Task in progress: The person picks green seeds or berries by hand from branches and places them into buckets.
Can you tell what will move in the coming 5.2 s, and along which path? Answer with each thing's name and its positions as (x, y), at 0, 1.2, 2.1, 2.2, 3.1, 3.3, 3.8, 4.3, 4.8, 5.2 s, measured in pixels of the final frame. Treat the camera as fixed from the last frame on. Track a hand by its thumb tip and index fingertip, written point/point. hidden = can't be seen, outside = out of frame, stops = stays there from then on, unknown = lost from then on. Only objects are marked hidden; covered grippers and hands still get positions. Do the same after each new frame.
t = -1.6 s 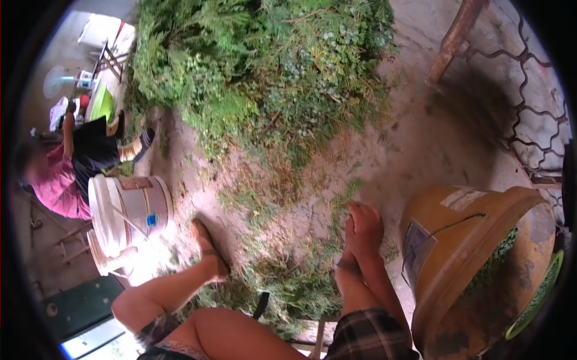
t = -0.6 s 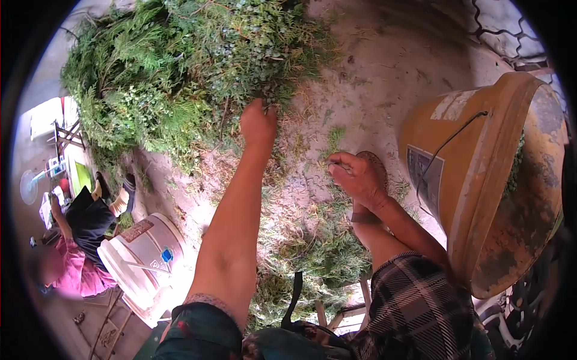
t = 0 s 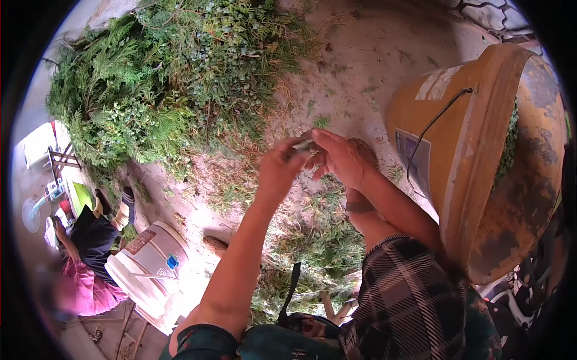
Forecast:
left hand: (304, 151)/(303, 140) (263, 105)/(254, 100) (257, 99)/(248, 97) (258, 98)/(248, 95) (273, 125)/(266, 116) (286, 131)/(282, 124) (268, 133)/(272, 118) (305, 155)/(305, 142) (284, 148)/(281, 139) (265, 143)/(255, 122)
right hand: (316, 134)/(305, 140) (322, 149)/(315, 157) (327, 147)/(320, 159) (327, 147)/(321, 158) (327, 143)/(317, 152) (327, 142)/(317, 152) (325, 148)/(316, 158) (325, 145)/(316, 155) (328, 148)/(316, 156) (327, 152)/(316, 161)

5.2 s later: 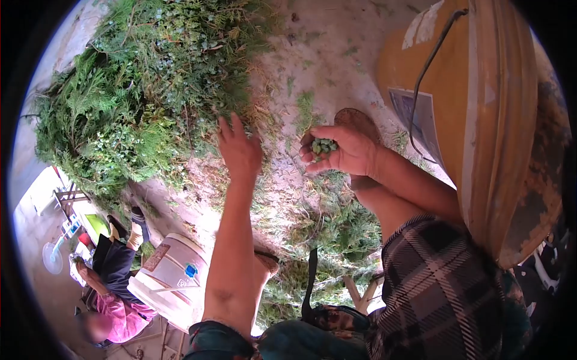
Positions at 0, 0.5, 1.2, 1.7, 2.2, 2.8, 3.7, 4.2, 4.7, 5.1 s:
handful of green cypress berries: (324, 146) (322, 146) (321, 146) (324, 148) (320, 143) (316, 137) (315, 162) (319, 148) (318, 151) (318, 153)
left hand: (250, 134)/(234, 115) (223, 105)/(217, 102) (256, 107)/(241, 84) (246, 80)/(241, 74) (269, 126)/(275, 121) (295, 147)/(294, 141) (249, 140)/(242, 133) (268, 160)/(260, 142) (222, 134)/(214, 129) (248, 144)/(240, 134)
right hand: (315, 129)/(306, 142) (314, 130)/(305, 143) (314, 129)/(305, 144) (314, 129)/(310, 145) (312, 124)/(303, 134) (317, 115)/(301, 128) (300, 147)/(305, 154) (307, 129)/(308, 145) (307, 134)/(304, 144) (307, 135)/(305, 144)

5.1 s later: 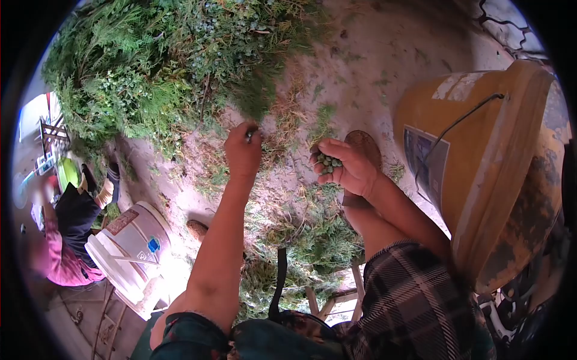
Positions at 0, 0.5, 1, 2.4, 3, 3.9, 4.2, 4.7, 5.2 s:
handful of green cypress berries: (328, 163) (318, 168) (308, 173) (324, 163) stops
left hand: (258, 134)/(254, 122) (301, 153)/(299, 141) (294, 162)/(295, 155) (219, 165)/(218, 158) (255, 186)/(252, 168) (262, 181)/(259, 179) (247, 161)/(242, 157) (235, 141)/(232, 138) (236, 125)/(233, 121)
right hand: (324, 144)/(318, 151) (310, 148)/(304, 152) (304, 154)/(296, 160) (316, 138)/(316, 152) (318, 142)/(316, 154) (312, 147)/(312, 158) (311, 147)/(311, 159) (314, 147)/(309, 159) (316, 146)/(312, 157)

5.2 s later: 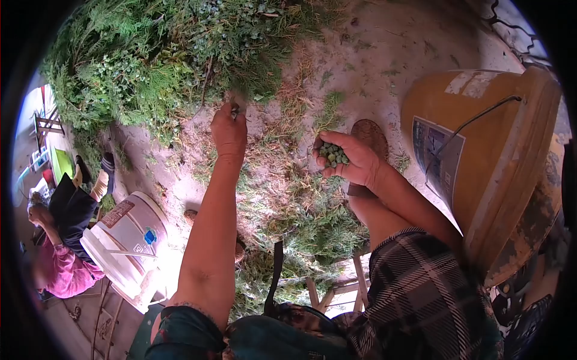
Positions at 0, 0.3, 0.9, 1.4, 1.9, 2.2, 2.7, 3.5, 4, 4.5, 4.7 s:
handful of green cypress berries: (333, 155) (334, 154) (337, 151) (336, 152) (319, 159) (324, 159) (338, 151) (337, 151) (333, 160) (358, 212) outside
cypress sprig with berries: hidden hidden hidden hidden hidden hidden hidden hidden hidden (168, 157) (126, 212)
left hand: (239, 111)/(235, 106) (255, 99)/(255, 91) (228, 99)/(215, 90) (230, 116)/(231, 113) (283, 131)/(283, 128) (287, 133)/(286, 130) (234, 97)/(223, 85) (228, 133)/(223, 125) (220, 118)/(220, 111) (164, 166)/(170, 159) (118, 219)/(132, 211)
right hand: (325, 134)/(320, 144) (327, 133)/(322, 145) (332, 129)/(325, 140) (330, 130)/(323, 141) (304, 140)/(300, 137) (313, 137)/(307, 133) (331, 129)/(323, 132) (330, 128)/(325, 136) (320, 138)/(319, 148) (324, 227)/(320, 223) unknown

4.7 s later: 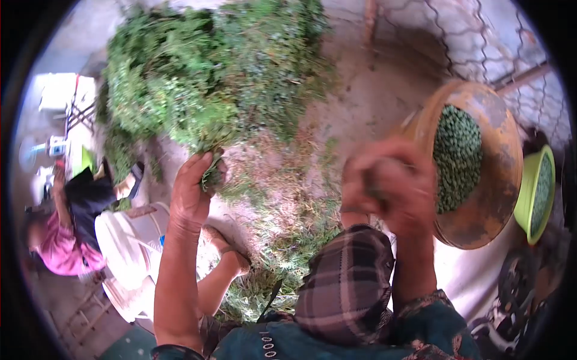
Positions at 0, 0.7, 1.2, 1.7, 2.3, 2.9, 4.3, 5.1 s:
cypress sprig with berries: (213, 155) (146, 210) (96, 242) (125, 245) (133, 282) (151, 268) (143, 313) (145, 286)
handful of green cypress berries: hidden hidden hidden hidden (136, 288) hidden (132, 300) (147, 275)
left hand: (207, 155)/(215, 156) (162, 230)/(159, 221) (113, 256)/(107, 250) (130, 250)/(131, 248) (146, 285)/(149, 284) (146, 268)/(150, 260) (126, 309)/(128, 284) (142, 274)/(148, 257)
right hand: (388, 168)/(374, 163) (169, 247)/(186, 232) (57, 292)/(69, 281) (70, 262)/(79, 254) (130, 301)/(107, 254) (156, 264)/(148, 244) (108, 279)/(111, 275) (133, 291)/(144, 269)

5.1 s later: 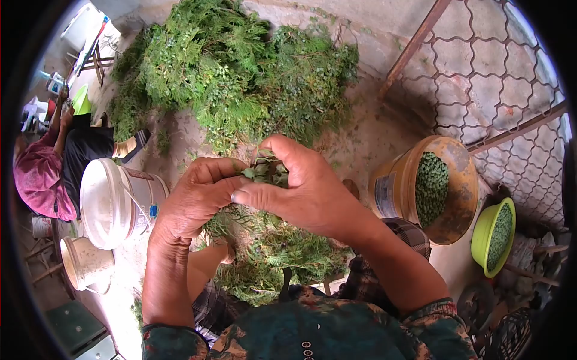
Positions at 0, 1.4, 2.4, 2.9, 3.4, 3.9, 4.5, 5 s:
cypress sprig with berries: (243, 193) (242, 158) (245, 153) (250, 171) (251, 184) (235, 155) (284, 152) (238, 158)
handful of green cypress berries: (278, 173) (319, 158) (296, 150) (310, 156) (324, 139) (336, 124) (311, 148) (274, 161)
left hand: (245, 182)/(250, 172) (226, 152)/(236, 143) (243, 161)/(241, 155) (224, 172)/(229, 154) (231, 168)/(231, 156) (222, 136)/(230, 140) (300, 171)/(295, 148) (249, 144)/(253, 136)
right hand: (247, 186)/(262, 173) (306, 113)/(296, 129) (271, 150)/(269, 137) (308, 108)/(278, 129) (300, 118)/(300, 121) (354, 99)/(329, 94) (314, 119)/(296, 110) (280, 128)/(269, 134)

